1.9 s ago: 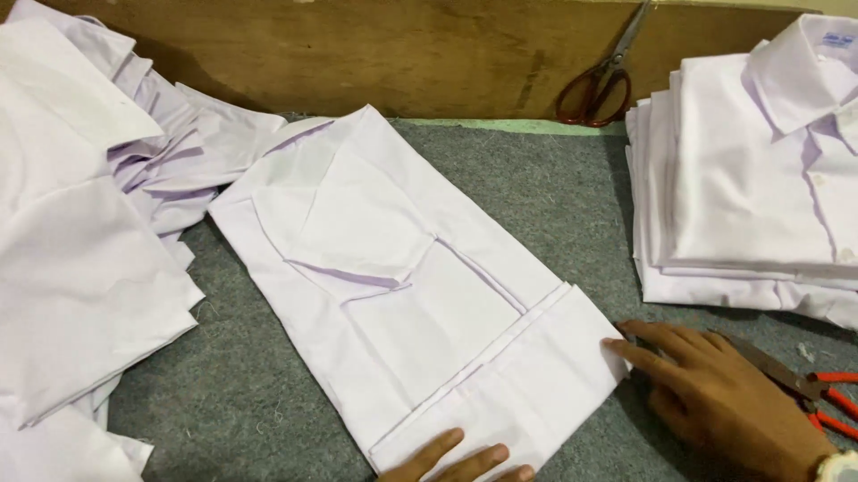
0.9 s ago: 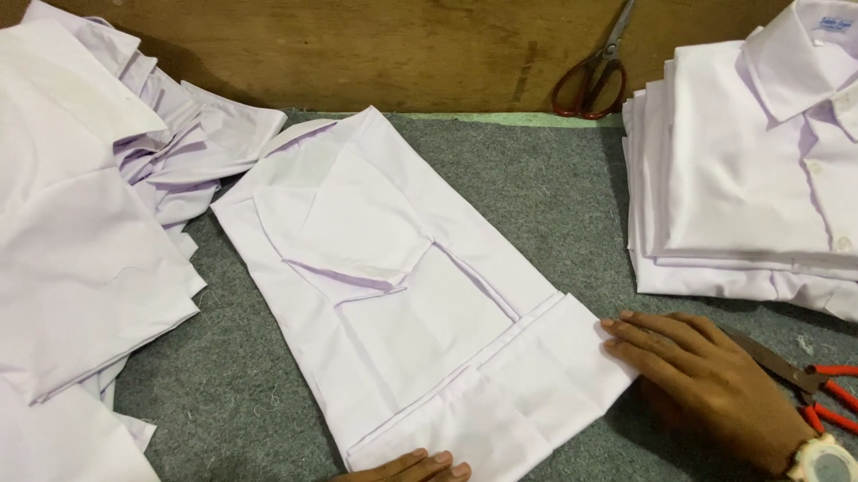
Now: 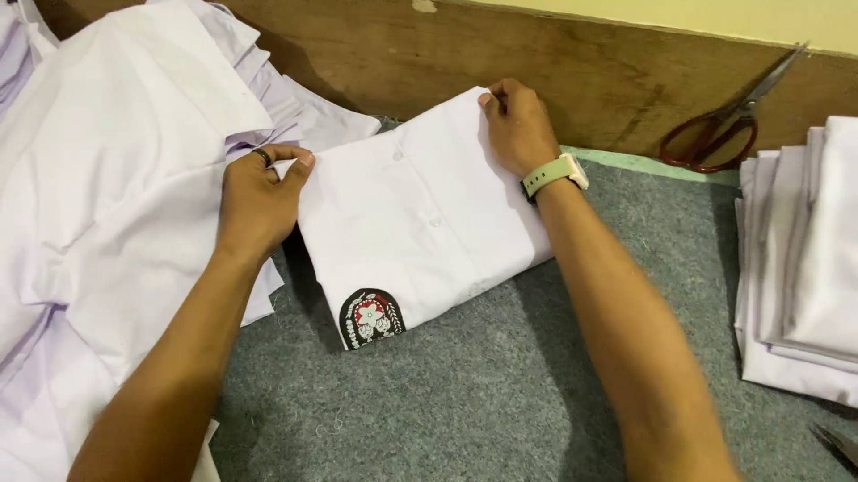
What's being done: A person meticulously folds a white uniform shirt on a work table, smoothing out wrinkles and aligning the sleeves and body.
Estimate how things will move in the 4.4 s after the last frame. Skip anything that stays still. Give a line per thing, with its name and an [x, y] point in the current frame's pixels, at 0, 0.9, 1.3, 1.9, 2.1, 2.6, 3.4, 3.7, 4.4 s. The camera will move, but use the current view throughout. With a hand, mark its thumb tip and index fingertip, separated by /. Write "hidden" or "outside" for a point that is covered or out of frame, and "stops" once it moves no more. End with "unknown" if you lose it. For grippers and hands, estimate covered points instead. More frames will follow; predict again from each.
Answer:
white uniform shirt with badge: [418, 217] [426, 219] [426, 220] [424, 224] [421, 228] [436, 227] [441, 245] [526, 337] [520, 341]
left hand: [307, 158]/[309, 163] [359, 307]/[326, 254] [365, 341]/[337, 286] [361, 359]/[333, 373] [374, 309]/[367, 277] [425, 195]/[422, 146] [384, 157]/[381, 165] [502, 207]/[492, 215] [482, 279]/[488, 228]
right hand: [488, 95]/[488, 106] [558, 192]/[562, 228] [557, 222]/[571, 251] [551, 226]/[568, 240] [520, 226]/[539, 204] [410, 332]/[405, 262] [554, 252]/[567, 255] [643, 404]/[667, 373] [510, 322]/[497, 256]

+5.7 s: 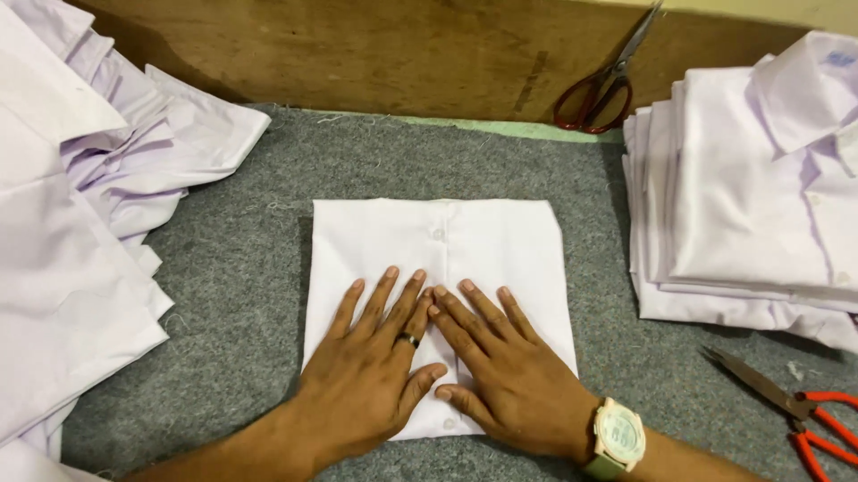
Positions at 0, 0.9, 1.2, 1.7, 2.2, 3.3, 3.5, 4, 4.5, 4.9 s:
left hand: [441, 368]/[432, 291] [307, 268]/[311, 270] [311, 275]/[314, 276] [314, 252]/[310, 246] [321, 209]/[319, 210] [319, 210]/[324, 205] [316, 209]/[322, 207] [316, 208]/[322, 208] [310, 203]/[315, 210] [301, 196]/[307, 205]
right hand: [437, 392]/[432, 307] [567, 261]/[559, 265] [558, 266]/[559, 278] [563, 243]/[556, 263] [568, 216]/[557, 207] [546, 211]/[541, 194] [549, 213]/[543, 193] [558, 193]/[544, 191] [548, 197]/[541, 193] [543, 206]/[547, 192]

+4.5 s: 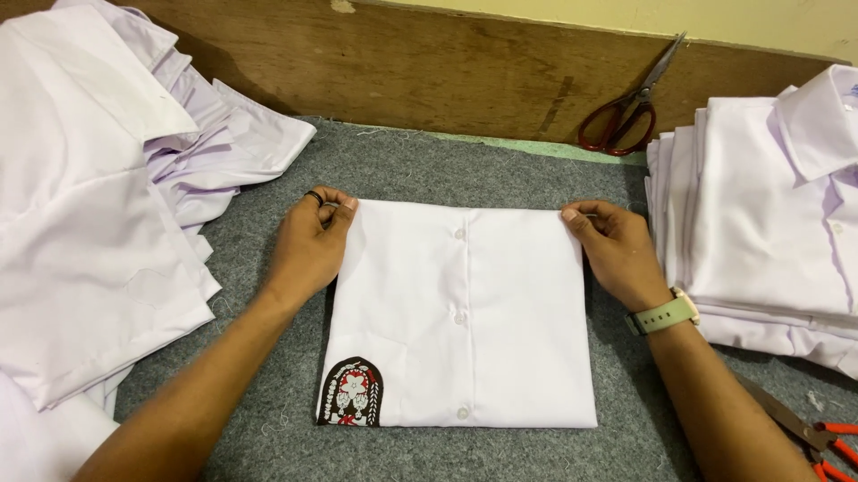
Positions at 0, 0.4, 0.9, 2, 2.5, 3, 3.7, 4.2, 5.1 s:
left hand: [347, 203]/[351, 211] [340, 196]/[345, 205] [351, 208]/[344, 198] [449, 280]/[446, 219] [451, 278]/[446, 225] [450, 277]/[442, 225] [450, 277]/[446, 227] [573, 333]/[596, 278] [549, 199]/[573, 201]
right hand: [568, 210]/[563, 207] [564, 218]/[568, 206] [565, 219]/[583, 196] [466, 291]/[474, 226] [465, 292]/[470, 233] [464, 296]/[469, 237] [387, 476]/[353, 391] [367, 479]/[322, 411] [358, 421]/[320, 408]

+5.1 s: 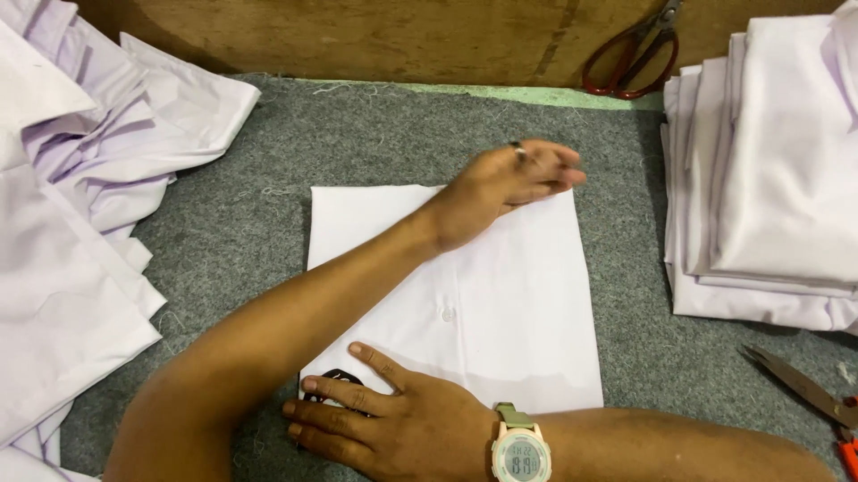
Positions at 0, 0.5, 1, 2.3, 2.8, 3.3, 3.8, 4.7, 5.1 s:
white uniform shirt with badge: [452, 301] [451, 302] [447, 315] [425, 333] [362, 343] [366, 197] [446, 23] [442, 346] [442, 347]
left hand: [550, 167]/[578, 164] [563, 267]/[582, 217] [438, 238]/[424, 152] [226, 246]/[220, 196] [335, 392]/[279, 268] [243, 240]/[271, 209] outside outside/[342, 437] [310, 268]/[305, 240]
right hand: [340, 444]/[295, 433] [345, 453]/[298, 434] [481, 343]/[476, 250] [282, 423]/[304, 416] [241, 138]/[249, 164] outside outside [612, 435]/[593, 425] [539, 245]/[529, 218]

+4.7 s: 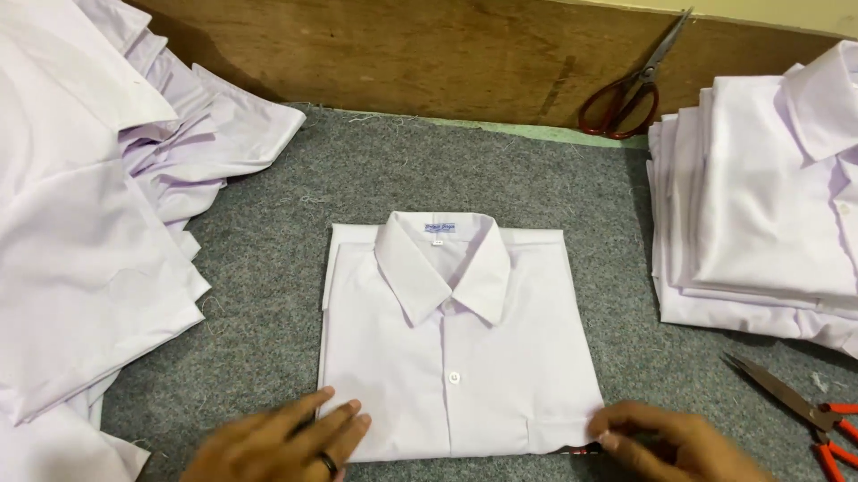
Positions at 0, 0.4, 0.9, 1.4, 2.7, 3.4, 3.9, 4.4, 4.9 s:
white uniform shirt with badge: [453, 341] [454, 339] [456, 318] [456, 317] [456, 304] [455, 306] [456, 311] [455, 315] [455, 321]
left hand: [334, 454]/[363, 412] [344, 260]/[338, 239] [339, 220]/[340, 221] [347, 234]/[349, 218] [347, 221]/[330, 203] [336, 261]/[318, 233] [335, 310]/[311, 278] [334, 391]/[322, 315] [329, 422]/[296, 331]
right hand: [608, 434]/[591, 427] [542, 252]/[533, 231] [551, 220]/[552, 226] [555, 227]/[555, 232] [559, 230]/[561, 247] [568, 256]/[580, 299] [574, 322]/[602, 363] [592, 419]/[604, 325] [588, 415]/[617, 386]

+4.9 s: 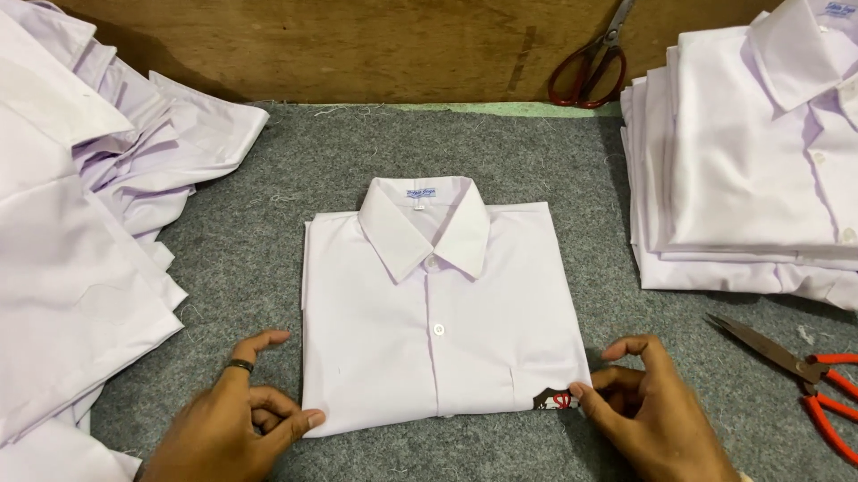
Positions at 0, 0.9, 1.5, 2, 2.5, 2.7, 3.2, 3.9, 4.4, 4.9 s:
white uniform shirt with badge: [440, 311] [437, 313] [435, 308] [429, 310] [434, 312] [440, 312] [439, 319] [438, 315] [646, 244] [856, 110]
left hand: [320, 421]/[281, 334] [380, 330]/[337, 261] [455, 452]/[459, 351] [432, 393]/[465, 363] [448, 424]/[481, 405] [421, 403]/[448, 379] [309, 267]/[300, 266] [329, 323]/[335, 266] [522, 262]/[517, 176] [737, 131]/[742, 62]
right hand: [578, 393]/[605, 362] [474, 311]/[500, 235] [449, 294]/[452, 215] [431, 299]/[421, 232] [455, 358]/[442, 287] [480, 328]/[487, 246] [530, 265]/[561, 233] [536, 265]/[535, 275] [816, 200]/[819, 189] outside

